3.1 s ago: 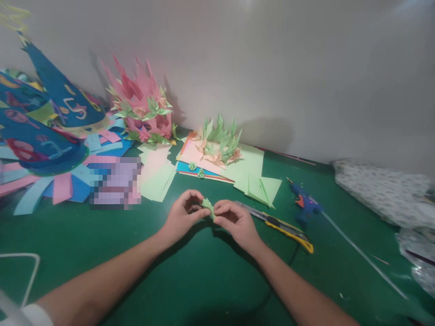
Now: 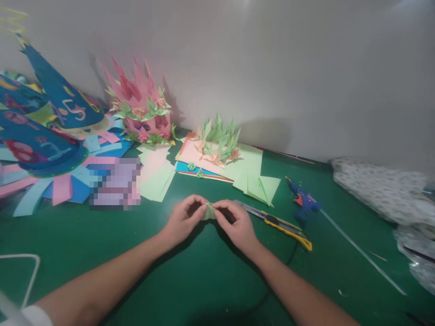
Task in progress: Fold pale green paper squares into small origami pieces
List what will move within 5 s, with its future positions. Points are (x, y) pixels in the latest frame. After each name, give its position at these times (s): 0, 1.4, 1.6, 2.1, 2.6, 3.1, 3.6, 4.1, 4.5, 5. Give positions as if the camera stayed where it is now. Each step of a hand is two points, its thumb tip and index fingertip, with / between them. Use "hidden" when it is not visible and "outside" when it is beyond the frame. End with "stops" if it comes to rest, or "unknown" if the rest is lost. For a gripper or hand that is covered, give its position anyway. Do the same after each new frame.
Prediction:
left hand: (206, 206)/(207, 207) (208, 208)/(208, 212) (207, 206)/(210, 208) (211, 212)/(206, 212) (210, 213)/(208, 207) (208, 209)/(205, 206) (209, 209)/(203, 211) (210, 209)/(206, 208) (209, 205)/(202, 204) (205, 201)/(197, 196)
right hand: (217, 211)/(212, 210) (213, 215)/(216, 221) (214, 215)/(217, 220) (215, 212)/(216, 216) (215, 211)/(217, 216) (216, 211)/(220, 217) (214, 213)/(218, 220) (213, 212)/(216, 215) (216, 215)/(212, 213) (213, 217)/(210, 215)

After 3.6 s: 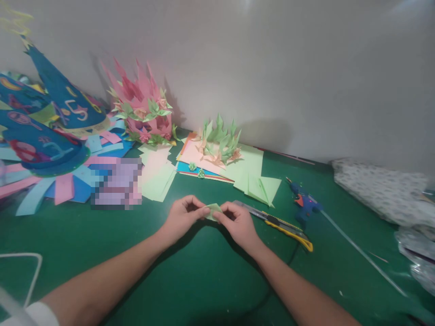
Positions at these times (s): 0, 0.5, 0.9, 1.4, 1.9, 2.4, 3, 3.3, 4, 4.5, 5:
left hand: (210, 209)/(203, 211) (211, 209)/(207, 208) (210, 205)/(203, 204) (206, 202)/(198, 196) (207, 208)/(208, 204) (208, 211)/(213, 210) (211, 214)/(213, 211) (212, 216)/(213, 211) (214, 218)/(213, 213) (212, 216)/(211, 208) (211, 217)/(211, 208)
right hand: (214, 213)/(219, 220) (214, 212)/(217, 215) (216, 215)/(212, 213) (213, 217)/(210, 215) (212, 215)/(211, 215) (214, 212)/(216, 216) (215, 213)/(217, 218) (214, 213)/(217, 218) (215, 213)/(219, 207) (216, 213)/(222, 213) (216, 214)/(221, 214)

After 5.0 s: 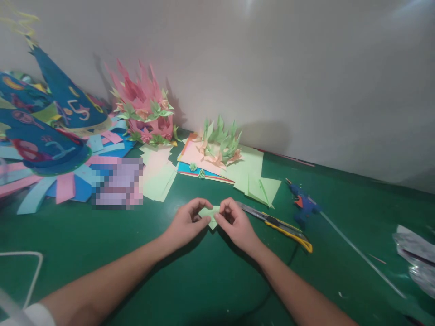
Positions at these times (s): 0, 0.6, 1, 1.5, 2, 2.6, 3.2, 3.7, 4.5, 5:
pale green origami piece: (212, 216) (209, 214) (213, 207) (210, 216) (213, 213) (212, 217) stops
left hand: (212, 217)/(211, 208) (213, 216)/(203, 200) (215, 214)/(205, 200) (217, 223)/(213, 210) (216, 214)/(209, 216) (217, 217)/(210, 220) (211, 209)/(207, 215) (212, 209)/(207, 213) stops
right hand: (217, 214)/(222, 214) (215, 219)/(220, 213) (217, 213)/(227, 207) (218, 217)/(214, 205) (218, 212)/(222, 212) (218, 213)/(220, 215) (220, 214)/(211, 212) (220, 214)/(214, 215) (216, 214)/(216, 206) (215, 215)/(214, 212)

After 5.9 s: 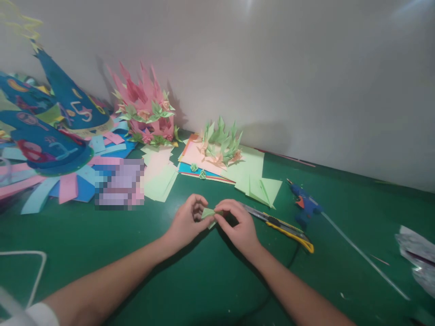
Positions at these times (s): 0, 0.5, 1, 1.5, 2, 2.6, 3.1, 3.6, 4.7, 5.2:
pale green origami piece: (209, 215) (209, 217) (209, 217) (209, 214) (212, 213) (213, 216) (217, 211) (211, 204) (211, 210) (211, 211)
left hand: (213, 216)/(207, 207) (212, 218)/(205, 205) (212, 218)/(207, 205) (212, 215)/(205, 204) (212, 213)/(205, 204) (213, 215)/(205, 204) (214, 214)/(203, 206) (212, 209)/(214, 216) (217, 212)/(215, 212) (220, 219)/(217, 216)
right hand: (219, 215)/(215, 213) (218, 217)/(214, 219) (219, 217)/(215, 219) (218, 217)/(213, 218) (221, 214)/(219, 210) (217, 215)/(218, 218) (224, 212)/(224, 216) (219, 218)/(212, 214) (219, 216)/(218, 220) (219, 215)/(221, 221)

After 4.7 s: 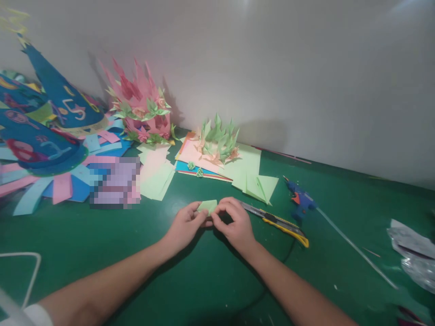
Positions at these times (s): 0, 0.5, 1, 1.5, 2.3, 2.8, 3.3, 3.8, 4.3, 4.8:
pale green origami piece: (208, 207) (208, 209) (209, 208) (214, 206) (211, 216) (208, 216) (208, 216) (206, 213) (206, 215) (209, 218)
left hand: (214, 209)/(212, 210) (216, 216)/(214, 214) (214, 214)/(213, 215) (214, 215)/(210, 207) (211, 212)/(204, 216) (210, 211)/(205, 214) (212, 210)/(206, 215) (209, 211)/(208, 214) (210, 215)/(209, 217) (211, 216)/(207, 219)
right hand: (216, 213)/(215, 217) (216, 212)/(218, 218) (215, 212)/(218, 208) (214, 211)/(217, 203) (217, 214)/(214, 217) (215, 216)/(212, 215) (215, 217)/(211, 217) (212, 214)/(210, 207) (213, 213)/(211, 211) (214, 212)/(213, 214)

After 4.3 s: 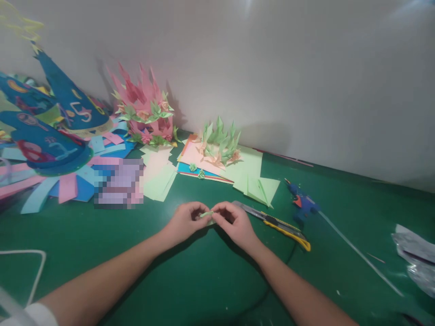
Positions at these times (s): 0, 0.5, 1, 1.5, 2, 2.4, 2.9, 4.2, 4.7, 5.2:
pale green origami piece: (207, 216) (210, 220) (208, 217) (212, 215) (212, 219) (212, 221) (213, 224) (214, 227) (214, 226) (214, 219)
left hand: (211, 216)/(210, 218) (212, 217)/(208, 220) (213, 215)/(210, 214) (213, 215)/(209, 215) (213, 217)/(209, 211) (211, 219)/(211, 218) (213, 221)/(213, 219) (207, 223)/(211, 227) (211, 221)/(211, 223) (212, 217)/(213, 218)
right hand: (214, 214)/(212, 213) (215, 214)/(214, 216) (217, 216)/(210, 216) (222, 210)/(215, 208) (215, 216)/(213, 217) (215, 219)/(213, 216) (215, 220)/(214, 221) (221, 225)/(218, 228) (219, 223)/(219, 225) (218, 215)/(218, 218)

